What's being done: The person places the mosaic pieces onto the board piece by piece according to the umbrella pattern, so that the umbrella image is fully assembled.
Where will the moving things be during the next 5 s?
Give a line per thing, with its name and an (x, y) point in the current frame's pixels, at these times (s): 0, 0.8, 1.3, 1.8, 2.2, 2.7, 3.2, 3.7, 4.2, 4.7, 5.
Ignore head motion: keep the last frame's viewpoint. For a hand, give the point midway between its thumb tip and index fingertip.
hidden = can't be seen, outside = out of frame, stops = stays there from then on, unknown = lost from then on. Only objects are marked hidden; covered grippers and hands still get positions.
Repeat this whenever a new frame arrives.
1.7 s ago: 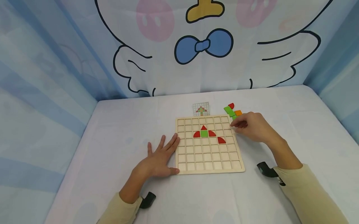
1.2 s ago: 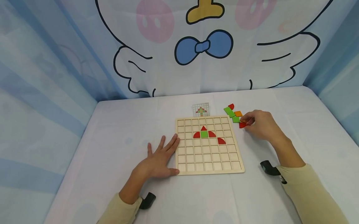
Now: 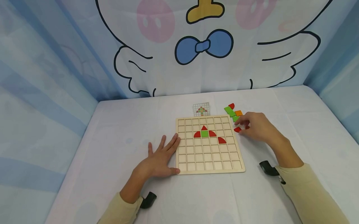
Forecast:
red quarter-circle mosaic piece: (237, 129) (238, 132) (238, 132) (222, 137) (208, 140) (195, 140) (190, 141) stops
right hand: (237, 130) (236, 133) (235, 133) (221, 138) (206, 142) (194, 142) (189, 140) (191, 142) stops

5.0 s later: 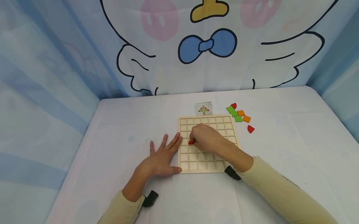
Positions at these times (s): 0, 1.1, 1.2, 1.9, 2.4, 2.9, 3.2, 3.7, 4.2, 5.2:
orange square mosaic piece: (247, 119) (247, 119) (247, 119) (247, 119) (246, 119) (247, 120) (248, 120) (238, 121) (224, 129) (209, 141)
right hand: (194, 143) (211, 135) (217, 132) (249, 120) (248, 120) (249, 120) (248, 120) (238, 121) (226, 129) (211, 141)

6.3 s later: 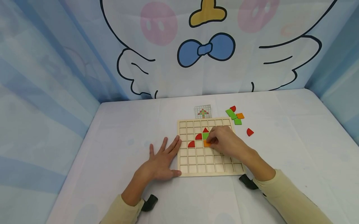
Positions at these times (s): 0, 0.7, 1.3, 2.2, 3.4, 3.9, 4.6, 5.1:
green square mosaic piece: (238, 122) (238, 122) (238, 122) (238, 122) (239, 126) (239, 128) (221, 137) (216, 142)
right hand: (209, 144) (212, 139) (229, 126) (243, 126) (241, 127) (239, 128) (223, 137) (217, 142)

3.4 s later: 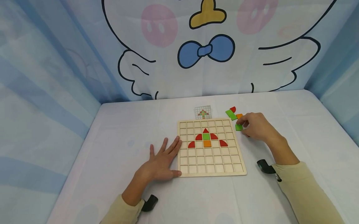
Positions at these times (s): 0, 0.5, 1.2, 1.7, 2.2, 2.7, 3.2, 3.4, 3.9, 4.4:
green square mosaic piece: (239, 127) (238, 128) (221, 138) (216, 142) stops
right hand: (241, 127) (239, 129) (223, 138) (217, 142) (216, 143) (215, 143) (221, 135) (226, 129) (235, 122) (237, 126)

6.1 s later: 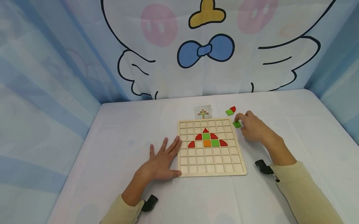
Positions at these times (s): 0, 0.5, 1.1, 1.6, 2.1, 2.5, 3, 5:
green square mosaic piece: (237, 124) (239, 128) (238, 127) (227, 130) (210, 140) (202, 143) (200, 144) (199, 144)
right hand: (239, 125) (238, 129) (239, 127) (227, 131) (212, 139) (203, 143) (201, 145) (232, 116)

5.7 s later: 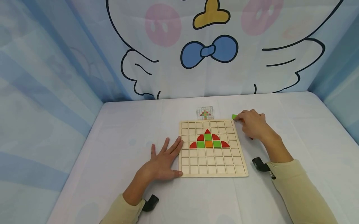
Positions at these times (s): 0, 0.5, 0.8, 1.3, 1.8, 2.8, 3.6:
green square mosaic piece: (235, 117) (238, 120) (238, 122) (239, 125) (239, 125) (217, 145) (211, 152)
red quarter-circle mosaic piece: (239, 114) (242, 118) stops
right hand: (240, 122) (240, 122) (240, 123) (240, 125) (241, 125) (218, 146) (212, 153)

